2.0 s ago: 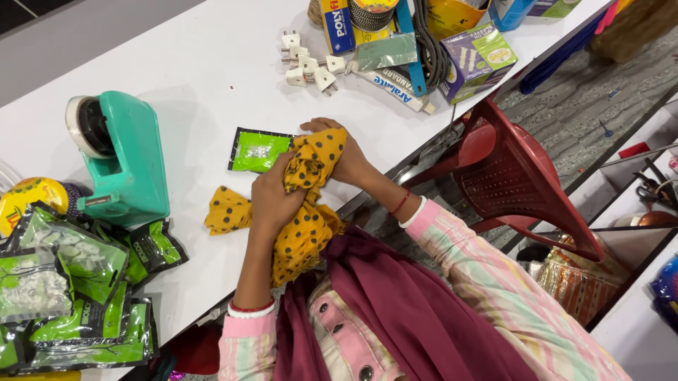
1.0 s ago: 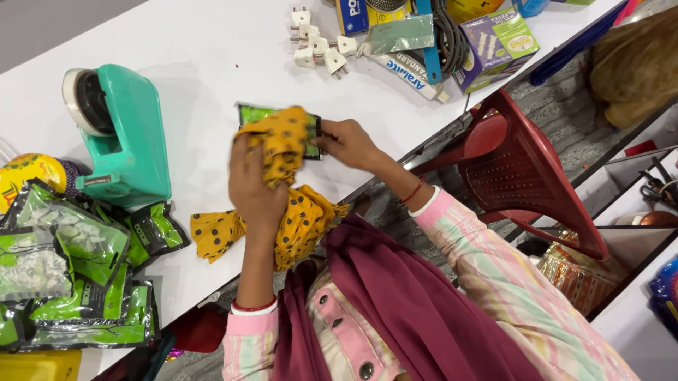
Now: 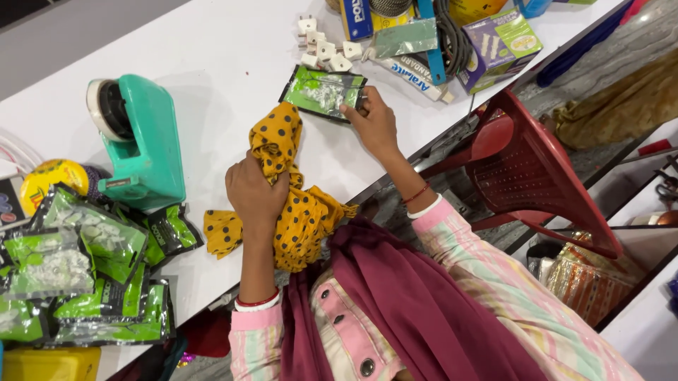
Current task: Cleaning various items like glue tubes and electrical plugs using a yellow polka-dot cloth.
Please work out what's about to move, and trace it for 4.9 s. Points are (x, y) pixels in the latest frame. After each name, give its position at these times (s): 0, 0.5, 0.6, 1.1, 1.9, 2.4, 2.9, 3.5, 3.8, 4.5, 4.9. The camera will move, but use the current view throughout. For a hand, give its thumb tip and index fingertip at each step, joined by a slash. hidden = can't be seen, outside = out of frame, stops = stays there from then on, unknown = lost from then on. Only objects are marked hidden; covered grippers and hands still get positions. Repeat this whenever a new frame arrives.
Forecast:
yellow polka-dot cloth: (288, 196) (290, 197) (294, 197) (284, 210) (284, 212) (269, 207) (279, 196) (276, 196) (272, 189) (271, 200) (265, 195)
green packet of cable clips: (324, 93) (325, 81) (314, 75) (60, 219) (19, 260) stops
small clear packet with green card: (406, 37) (406, 37) (406, 37) (406, 37) (406, 37) (406, 37) (387, 43) (372, 48) (279, 122) (243, 139) (266, 127)
left hand: (284, 172)/(259, 153) (291, 179)/(267, 148) (292, 178)/(265, 147) (279, 176)/(257, 157) (271, 171)/(249, 150) (264, 171)/(249, 150) (277, 161)/(257, 153) (271, 162)/(250, 152) (262, 166)/(248, 140) (253, 161)/(252, 147) (233, 157)/(238, 140)
right hand: (345, 105)/(354, 102) (348, 105)/(351, 93) (340, 103)/(344, 87) (109, 197)/(89, 169) (189, 194)/(174, 174) (262, 210)/(252, 154) (396, 65)/(393, 33) (373, 48)/(372, 41) (286, 136)/(277, 129) (256, 143)/(250, 129) (276, 133)/(272, 114)

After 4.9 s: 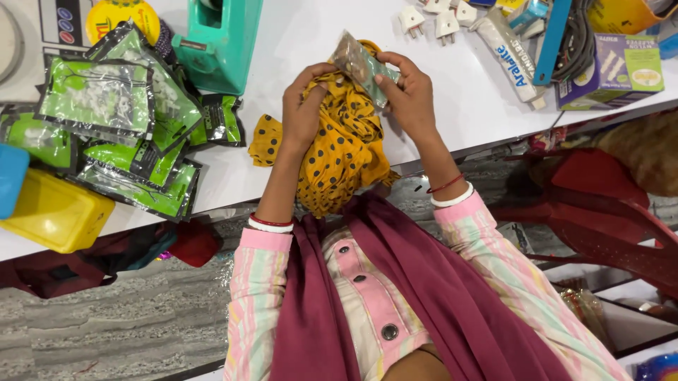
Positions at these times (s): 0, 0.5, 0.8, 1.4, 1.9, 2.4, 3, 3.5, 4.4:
yellow polka-dot cloth: (339, 138) (343, 119) (343, 122) (343, 124) (326, 131) (344, 125) (357, 138) stops
small clear packet with green card: (363, 69) (408, 82) (410, 55) (324, 28) stops
white electrical plug: (410, 19) (410, 19) (410, 19) (372, 60) (337, 97) hidden hidden hidden hidden
left hand: (326, 86)/(336, 71) (309, 76)/(319, 63) (320, 85)/(330, 73) (318, 94)/(327, 81) (297, 78)/(302, 70) (336, 93)/(341, 62) (361, 109)/(355, 96) (358, 99)/(346, 103) (358, 102)/(343, 101)
right hand: (375, 78)/(377, 57) (421, 87)/(419, 72) (419, 52)/(420, 37) (389, 30)/(396, 5) (338, 118)/(330, 98) (359, 118)/(374, 88) (363, 120)/(368, 96) (373, 117)/(382, 91) (373, 117)/(381, 101)

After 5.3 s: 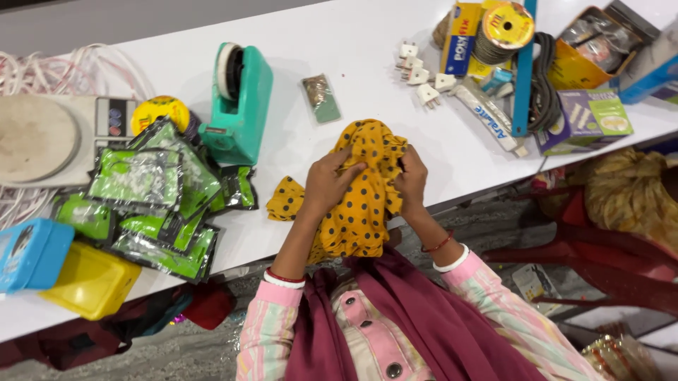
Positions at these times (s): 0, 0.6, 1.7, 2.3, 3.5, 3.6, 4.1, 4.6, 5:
yellow polka-dot cloth: (360, 190) (353, 190) (356, 196) (358, 199) (342, 190) (351, 192) (355, 197) (349, 194) (338, 196)
white electrical plug: hidden hidden hidden hidden (406, 143) (418, 124) (353, 111) stops
white electrical plug: (428, 94) (428, 94) (428, 94) (428, 94) (428, 94) (428, 94) (397, 113) (363, 133) (340, 163)
left hand: (363, 164)/(352, 151) (344, 161)/(339, 154) (343, 170)/(345, 159) (366, 189)/(360, 172) (327, 160)/(325, 152) (332, 164)/(335, 150) (344, 174)/(352, 164) (336, 147)/(338, 150) (302, 145)/(315, 154)
right hand: (389, 158)/(390, 156) (382, 169)/(388, 163) (375, 172)/(384, 142) (371, 169)/(362, 158) (394, 150)/(399, 142) (407, 129)/(413, 118) (379, 95)/(386, 72) (367, 142)/(370, 121) (346, 171)/(344, 146)

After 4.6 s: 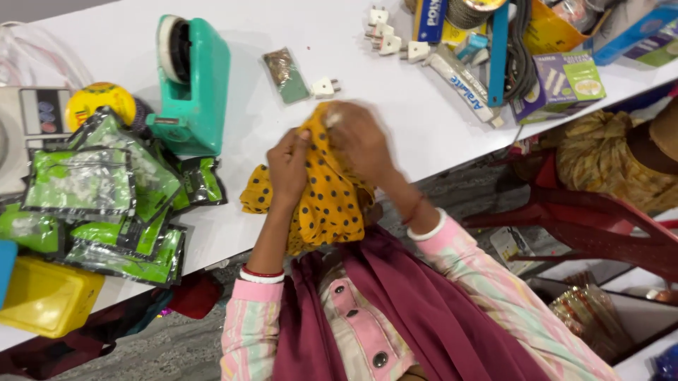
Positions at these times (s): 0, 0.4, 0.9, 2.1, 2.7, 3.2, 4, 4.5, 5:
yellow polka-dot cloth: (326, 185) (315, 188) (321, 189) (337, 196) (341, 195) (337, 196) (337, 191) (346, 192) (347, 193)
white electrical plug: (334, 119) (312, 154) (330, 150) (333, 148) (332, 153) (339, 153) (344, 138) stops
left hand: (306, 136)/(309, 139) (269, 137)/(285, 145) (307, 157)/(316, 126) (327, 144)/(313, 149) (317, 139)/(313, 147) (296, 134)/(301, 160) (326, 162)/(321, 132) (349, 169)/(327, 138) (352, 171)/(331, 148)
right hand: (339, 128)/(340, 105) (320, 162)/(315, 136) (324, 161)/(328, 130) (340, 158)/(334, 131) (334, 161)/(334, 133) (347, 157)/(339, 132) (339, 143)/(338, 130) (341, 142)/(330, 143) (343, 144)/(330, 132)

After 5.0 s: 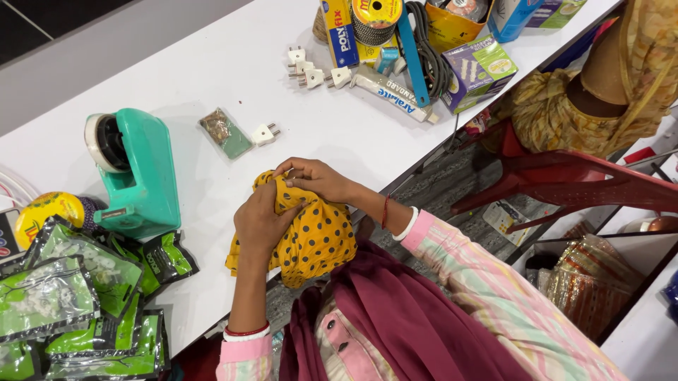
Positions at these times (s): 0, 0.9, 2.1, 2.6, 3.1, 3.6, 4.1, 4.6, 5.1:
yellow polka-dot cloth: (305, 228) (302, 227) (299, 224) (298, 226) (292, 216) (295, 222) (298, 218) (301, 230) (298, 228)
white electrical plug: (286, 177) (277, 181) (291, 178) (305, 185) (316, 162) (305, 176) (321, 148) (253, 125) (256, 130)
left hand: (304, 204)/(277, 189) (287, 203)/(265, 196) (281, 200)/(273, 180) (271, 200)/(263, 191) (250, 197)/(247, 183) (286, 201)/(276, 188) (286, 205)/(281, 192) (284, 216)/(283, 206) (280, 213)/(279, 203)
right hand: (287, 183)/(272, 174) (293, 186)/(281, 178) (300, 192)/(286, 167) (312, 191)/(302, 173) (316, 181)/(312, 153) (303, 196)/(296, 172) (330, 149)/(314, 151) (255, 140)/(256, 121) (294, 102)/(291, 80)

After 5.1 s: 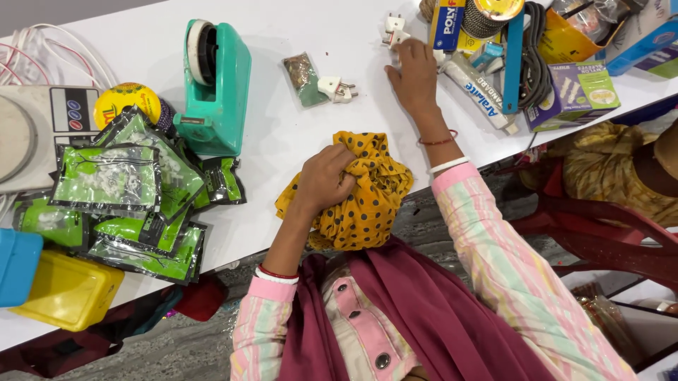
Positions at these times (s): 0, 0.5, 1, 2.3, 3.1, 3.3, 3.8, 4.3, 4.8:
yellow polka-dot cloth: (358, 193) (344, 185) (353, 192) (361, 191) (357, 189) stops
white electrical plug: (404, 49) hidden hidden hidden (365, 142) (362, 140) (368, 143) (355, 143) (361, 142)
left hand: (346, 173)/(349, 162) (322, 148)/(315, 133) (359, 164)/(344, 135) (361, 165)/(355, 143) (364, 158)/(343, 156) (362, 158)/(350, 149) (365, 168)/(351, 141) (364, 165)/(348, 147) (365, 167)/(344, 145)
right hand: (388, 70)/(395, 46) (345, 157)/(344, 146) (362, 149)/(361, 145) (362, 149)/(361, 147) (369, 135)/(363, 140) (369, 133)/(362, 135) (378, 132)/(368, 134) (359, 141)/(347, 140) (359, 142)/(355, 137)

